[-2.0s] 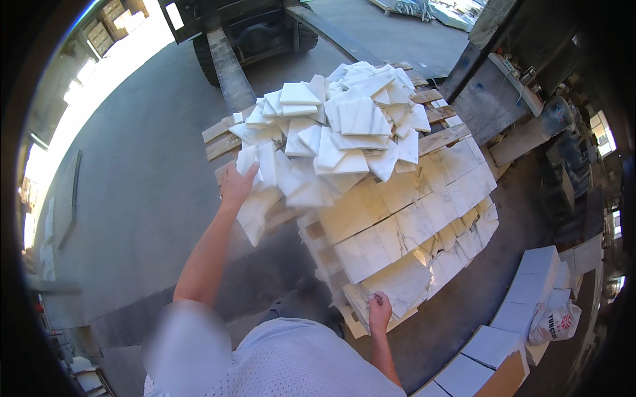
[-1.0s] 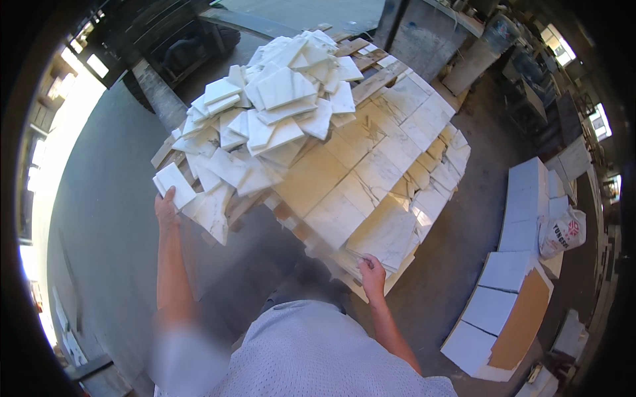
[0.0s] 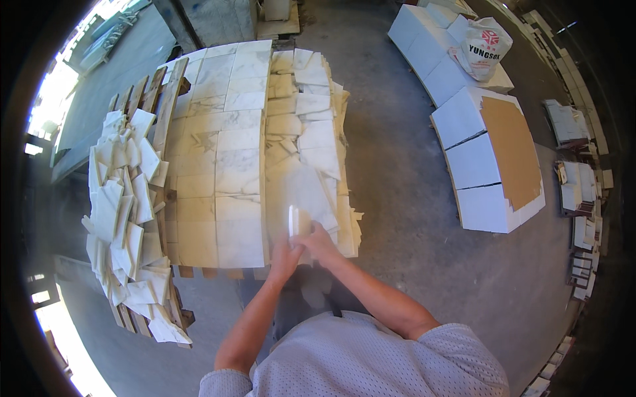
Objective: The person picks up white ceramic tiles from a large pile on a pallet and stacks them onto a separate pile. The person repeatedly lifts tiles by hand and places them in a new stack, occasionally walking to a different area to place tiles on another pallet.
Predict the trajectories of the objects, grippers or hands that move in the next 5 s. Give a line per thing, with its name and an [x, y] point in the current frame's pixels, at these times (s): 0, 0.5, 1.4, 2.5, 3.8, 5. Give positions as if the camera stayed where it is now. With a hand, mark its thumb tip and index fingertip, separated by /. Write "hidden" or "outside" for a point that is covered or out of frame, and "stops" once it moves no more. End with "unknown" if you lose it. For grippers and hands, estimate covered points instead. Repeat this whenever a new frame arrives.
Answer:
small rectangular white tile: [295, 223] [300, 203] [293, 185] [294, 177] [279, 121] hidden
small rectangular white tile: [299, 223] [303, 205] [306, 207] [306, 207] [312, 199] hidden
left hand: [303, 243]/[295, 229] [285, 199]/[278, 188] [240, 165]/[227, 153] [239, 163]/[225, 152] unknown
right hand: [295, 238]/[303, 225] [301, 202]/[308, 199] [284, 109]/[279, 99] [304, 173]/[304, 176] [308, 218]/[314, 199] [333, 159]/[339, 154]

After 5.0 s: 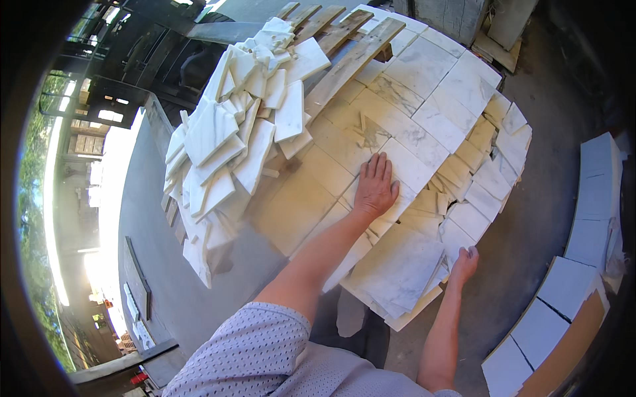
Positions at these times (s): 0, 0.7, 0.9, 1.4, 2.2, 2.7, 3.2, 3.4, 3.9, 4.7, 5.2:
oblong white tile with angled end: hidden [199, 220] [199, 220] [224, 205] [204, 214] [208, 223] [207, 222] [205, 223] [201, 224] stops
white trapezoid tile: [211, 132] [211, 132] [211, 132] [211, 132] [211, 132] [211, 132] [211, 132] [211, 132] [211, 132] [210, 146] [196, 162]
left hand: [397, 183]/[388, 161] [273, 302]/[276, 295] [195, 251]/[197, 247] [206, 209]/[211, 214] [204, 212]/[210, 207] [211, 226]/[214, 218] [210, 231]/[214, 224] [206, 228]/[213, 224] [197, 224]/[207, 223] [201, 230]/[209, 226] [200, 229]/[208, 224]
right hand: [464, 248]/[472, 246] [358, 299]/[365, 290] [289, 276]/[297, 262] [240, 219]/[251, 217] [239, 225]/[250, 224] [237, 230]/[243, 237] [234, 233]/[241, 236] [233, 236]/[238, 238] [236, 200]/[251, 192] [219, 141]/[246, 109] [207, 142]/[223, 135]

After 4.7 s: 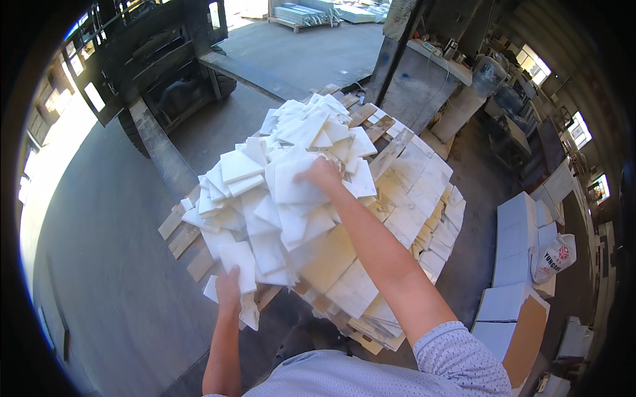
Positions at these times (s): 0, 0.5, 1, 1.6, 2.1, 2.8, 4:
oblong white tile with angled end: [238, 266] [237, 265] [243, 276] [379, 309] [415, 285] [432, 265] [432, 265]
irregular veined white tile: [283, 169] [278, 169] [367, 231] [427, 352] [418, 357] [419, 353] [416, 318]
white trapezoid tile: [298, 184] [287, 193] [370, 261] [414, 363] [407, 367] [408, 364] [417, 337]
left hand: [235, 267]/[237, 265] [235, 266]/[236, 262] [238, 283]/[241, 273] [375, 311]/[372, 312] [414, 286]/[410, 288] [406, 274]/[402, 269] [402, 316]/[401, 322]
right hand: [297, 182]/[319, 164] [293, 179]/[297, 178] [386, 260]/[376, 254] [422, 363]/[417, 362] [412, 370]/[408, 369] [414, 368]/[409, 367] [424, 336]/[417, 334]

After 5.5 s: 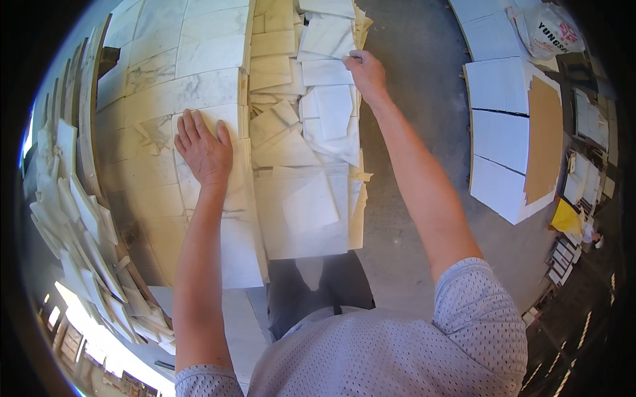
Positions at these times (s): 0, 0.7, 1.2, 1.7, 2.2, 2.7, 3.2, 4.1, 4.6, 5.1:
white trapezoid tile: [310, 202] [315, 217] [319, 136] [287, 117] stops
stack of large square marble tiles: [301, 214] [301, 214] [301, 214] [301, 214] [300, 207] [302, 212] [349, 221] [349, 236] [323, 243] [300, 236]
left hand: [220, 124]/[196, 113] [219, 120]/[196, 110] [220, 122]/[197, 111] [220, 119]/[196, 109] [217, 115]/[193, 104] [216, 112]/[193, 100] [217, 111]/[195, 100] [320, 254]/[336, 253] [311, 245]/[325, 240] [284, 257]/[280, 246]
right hand: [346, 68]/[352, 69] [334, 208]/[336, 195] [344, 151]/[338, 156] [352, 184]/[355, 178] [332, 237]/[344, 233] [334, 243]/[341, 245] [387, 238]/[388, 235] [357, 288]/[368, 279] [308, 261]/[332, 231] [304, 252]/[317, 235]

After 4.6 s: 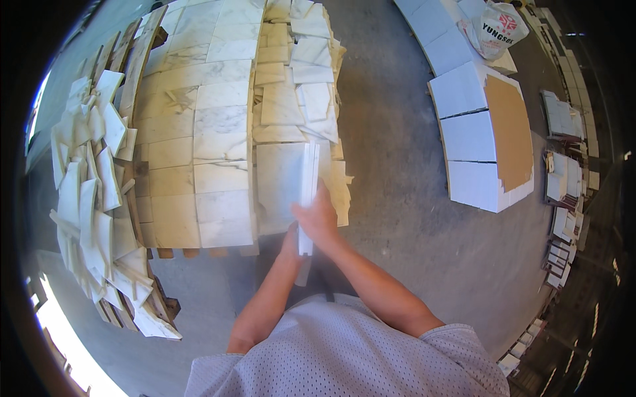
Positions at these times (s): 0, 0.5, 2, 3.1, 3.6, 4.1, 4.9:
stack of large square marble tiles: [310, 197] [290, 186] [176, 239] [189, 227] [189, 221] [183, 215] [192, 205]
stack of large square marble tiles: [280, 187] [280, 187] [289, 181] [288, 179] [290, 185] [296, 184] [318, 185]
left hand: [300, 217]/[312, 213] [276, 201]/[272, 203] [184, 267]/[169, 258] [195, 244]/[180, 247] [191, 243]/[175, 240] [189, 240]/[172, 239] [213, 228]/[194, 230]
right hand: [297, 203]/[317, 178] [294, 198]/[305, 191] [316, 184]/[322, 189] [291, 184]/[303, 180] [288, 196]/[306, 183] [296, 194]/[315, 183] [326, 191]/[334, 176]

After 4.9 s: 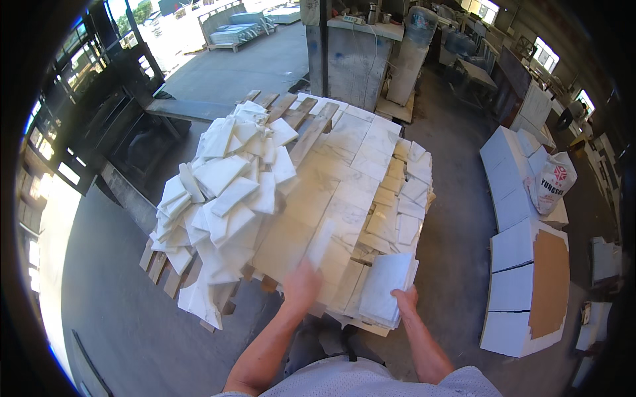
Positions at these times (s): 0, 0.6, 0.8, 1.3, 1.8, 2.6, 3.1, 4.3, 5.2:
stack of large square marble tiles: [318, 248] [317, 242] [313, 241] [316, 303] [395, 328] [438, 278] [462, 223] [401, 122] [314, 95]
stack of large square marble tiles: [388, 288] [410, 349] [406, 384] outside [449, 388] [504, 303] [512, 234] [451, 113] [354, 77]
left hand: [320, 271]/[305, 265] [316, 262]/[303, 255] [310, 264]/[297, 255] [306, 303]/[300, 294] [392, 331]/[381, 323] [441, 289]/[429, 288] [467, 228]/[456, 230] [404, 121]/[400, 129] [317, 93]/[312, 99]
right hand: [394, 292]/[402, 285] [414, 362]/[426, 353] [406, 394]/[417, 388] outside [448, 396]/[455, 392] [502, 316]/[504, 312] [518, 241]/[519, 238] [462, 114]/[461, 112] [363, 76]/[363, 76]

